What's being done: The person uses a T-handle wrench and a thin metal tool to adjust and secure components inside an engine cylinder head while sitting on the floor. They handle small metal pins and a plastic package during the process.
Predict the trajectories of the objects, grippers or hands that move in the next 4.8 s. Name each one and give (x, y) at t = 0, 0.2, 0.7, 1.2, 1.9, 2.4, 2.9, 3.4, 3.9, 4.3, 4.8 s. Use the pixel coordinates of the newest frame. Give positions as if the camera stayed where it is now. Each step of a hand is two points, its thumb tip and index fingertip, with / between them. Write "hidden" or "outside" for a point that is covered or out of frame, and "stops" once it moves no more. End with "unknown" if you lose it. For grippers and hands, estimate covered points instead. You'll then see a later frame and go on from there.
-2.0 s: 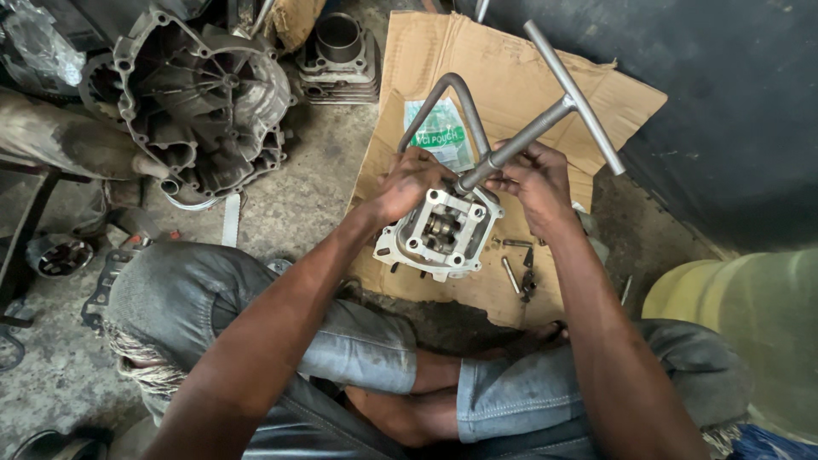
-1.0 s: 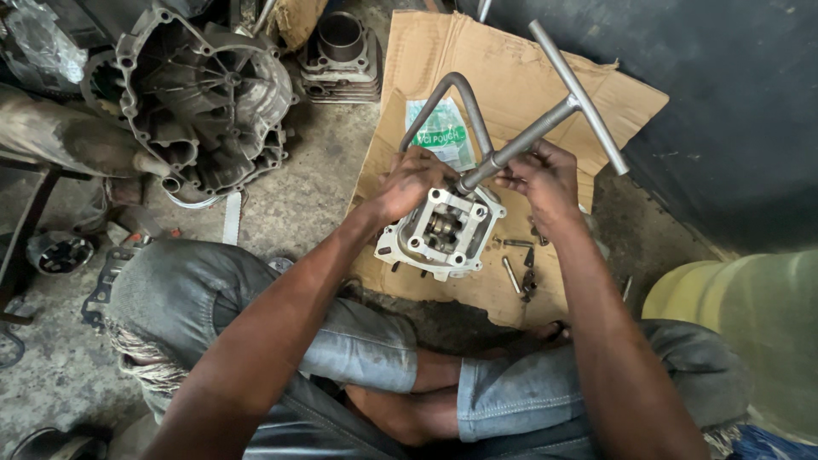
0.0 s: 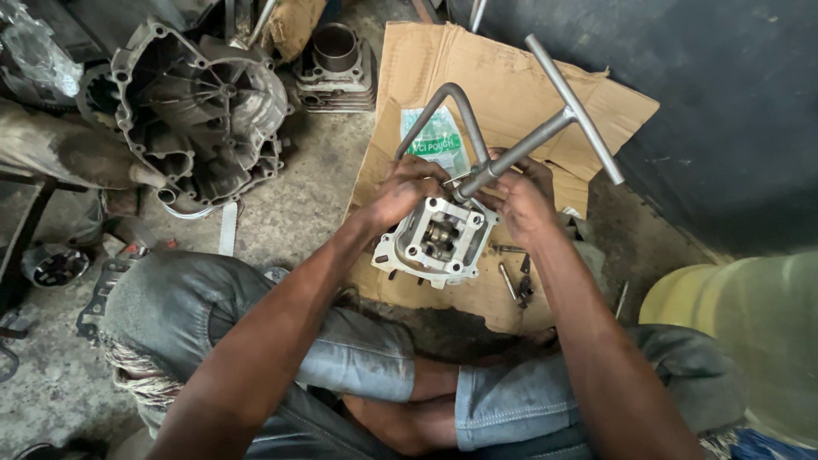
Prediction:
steel T-handle clamp tool: (511, 156) (511, 156) (511, 156) (511, 157) (515, 157) (496, 155) (498, 155) (496, 168) (507, 167) (482, 164) (490, 142)
small green-handled screwdriver: (473, 174) (474, 171) (521, 178) (471, 161) (497, 156) (492, 176) (490, 178) hidden hidden hidden (476, 182)
left hand: (443, 194)/(450, 194) (441, 192)/(447, 189) (437, 183)/(442, 181) (437, 184)/(438, 178) (448, 232)/(451, 193) (435, 231)/(436, 197) (433, 229)/(438, 197) (434, 227)/(438, 189) (438, 224)/(439, 188) (458, 212)/(430, 181) (455, 202)/(423, 190)
right hand: (490, 166)/(488, 155) (491, 166)/(488, 157) (515, 147)/(507, 141) (444, 175)/(443, 184) (464, 172)/(463, 173) (472, 199)/(464, 192) (468, 202)/(461, 187) (459, 202)/(452, 192) (457, 198)/(453, 191) (450, 195)/(445, 185) (448, 193)/(449, 187)

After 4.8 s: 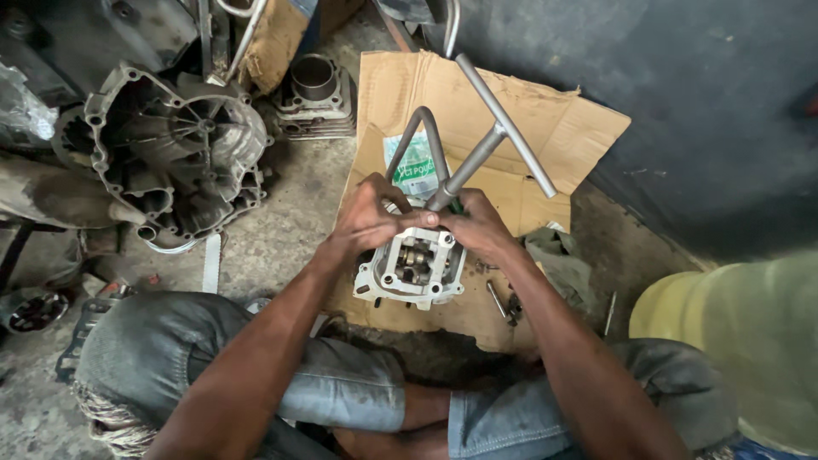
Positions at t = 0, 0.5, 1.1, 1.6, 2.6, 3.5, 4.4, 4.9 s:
steel T-handle clamp tool: (468, 167) (471, 171) (461, 173) (468, 172) (461, 166) (497, 168) (488, 163) (504, 157)
small green-handled screwdriver: (458, 206) (456, 204) (454, 203) (487, 176) (520, 91) (529, 141) (540, 179) (542, 171)
left hand: (436, 228)/(406, 216) (431, 225)/(400, 224) (425, 220)/(397, 219) (420, 254)/(423, 212) (421, 252)/(420, 216) (424, 250)/(418, 224) (422, 248)/(417, 204) (417, 245)/(405, 203)
right hand: (431, 218)/(432, 211) (435, 224)/(428, 212) (438, 219)/(426, 204) (460, 187)/(450, 178) (482, 110)/(459, 104) (562, 147)/(514, 114) (532, 158)/(520, 144) (554, 162)/(515, 130)

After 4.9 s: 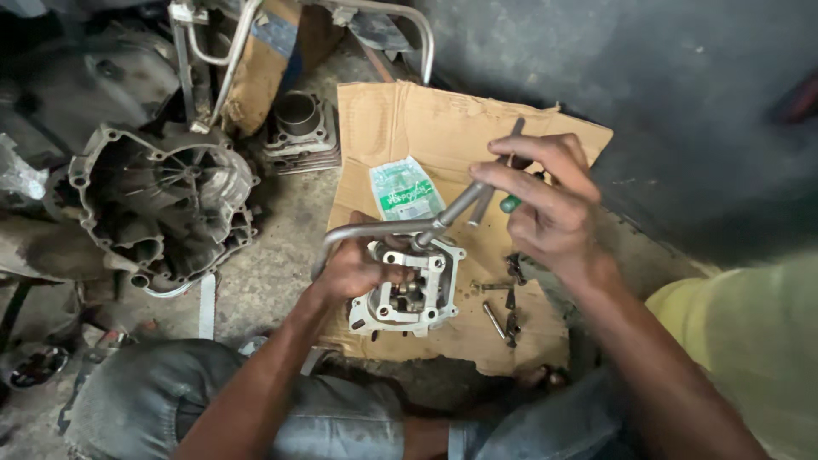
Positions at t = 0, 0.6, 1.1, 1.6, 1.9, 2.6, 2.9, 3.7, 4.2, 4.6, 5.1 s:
steel T-handle clamp tool: (460, 204) (459, 222) (458, 220) (447, 218) (449, 220) (447, 223) (461, 221) stops
small green-handled screwdriver: (510, 204) (484, 207) (484, 215) (484, 212) (482, 211) (471, 211) (470, 190) (423, 228) (426, 227) (430, 228) (437, 232)
left hand: (401, 275)/(387, 233) (393, 284)/(379, 240) (391, 289)/(371, 242) (379, 285)/(366, 263) (375, 289)/(358, 245) (380, 290)/(361, 263) (379, 289)/(363, 266) (383, 286)/(371, 252) (383, 286)/(370, 252) (386, 286)/(373, 252) (387, 280)/(372, 254)
right hand: (522, 194)/(478, 167) (475, 223)/(472, 218) (481, 226)/(485, 220) (483, 225)/(484, 219) (481, 228)/(482, 220) (471, 220)/(480, 215) (457, 223)/(458, 221) (410, 261)/(419, 249) (411, 254)/(419, 247) (421, 252)/(415, 249) (433, 223)/(423, 225)

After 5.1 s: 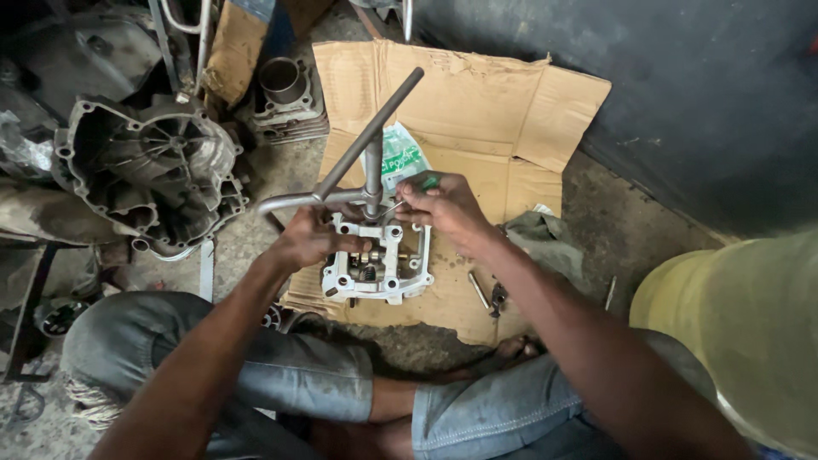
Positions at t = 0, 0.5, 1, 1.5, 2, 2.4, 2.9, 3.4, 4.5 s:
small green-handled screwdriver: (412, 195) (408, 197) (406, 196) (405, 198) (407, 197) (410, 196) (410, 198) (412, 196) (409, 223)
right hand: (406, 187)/(399, 190) (393, 199)/(390, 194) (391, 195)/(388, 192) (391, 204)/(389, 197) (392, 204)/(390, 197) (402, 196)/(399, 192) (396, 202)/(393, 196) (401, 196)/(397, 192) (419, 233)/(383, 223)

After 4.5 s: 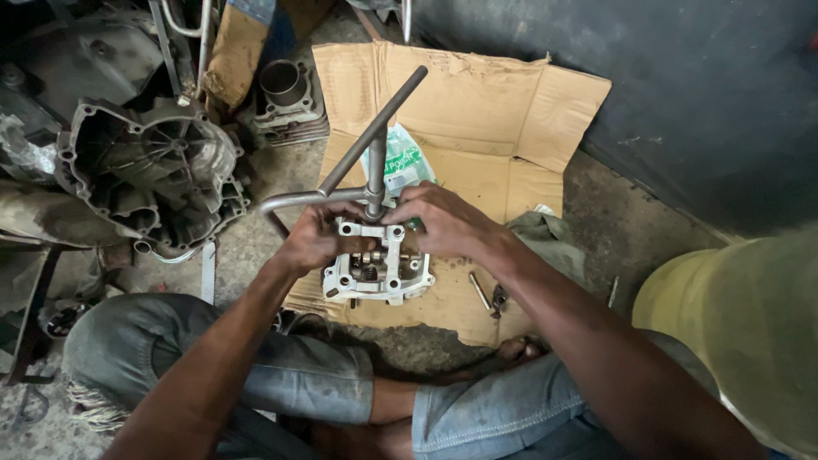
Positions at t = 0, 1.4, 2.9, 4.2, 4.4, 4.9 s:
small green-handled screwdriver: (412, 224) (420, 226) (424, 226) (424, 196) (423, 202) (422, 204)
right hand: (421, 234)/(385, 224) (416, 232)/(391, 219) (422, 238)/(394, 219) (407, 210)/(406, 199) (407, 217)/(405, 207) (404, 219)/(402, 207)

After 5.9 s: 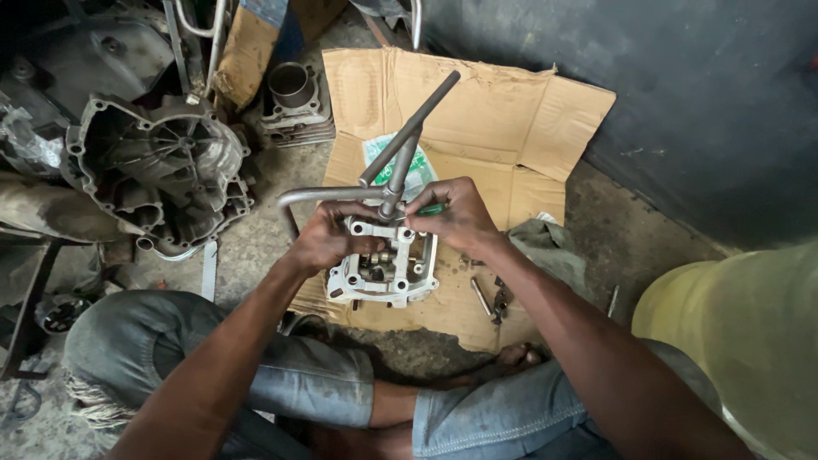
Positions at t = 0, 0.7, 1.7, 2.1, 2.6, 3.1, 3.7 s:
small green-handled screwdriver: (429, 210) (431, 211) (426, 230) (425, 230) (427, 229) (425, 233) (450, 175)
right hand: (410, 225)/(408, 214) (412, 227)/(411, 216) (422, 231)/(396, 222) (423, 239)/(397, 224) (422, 241)/(394, 224) (417, 248)/(392, 226) (426, 186)/(418, 163)

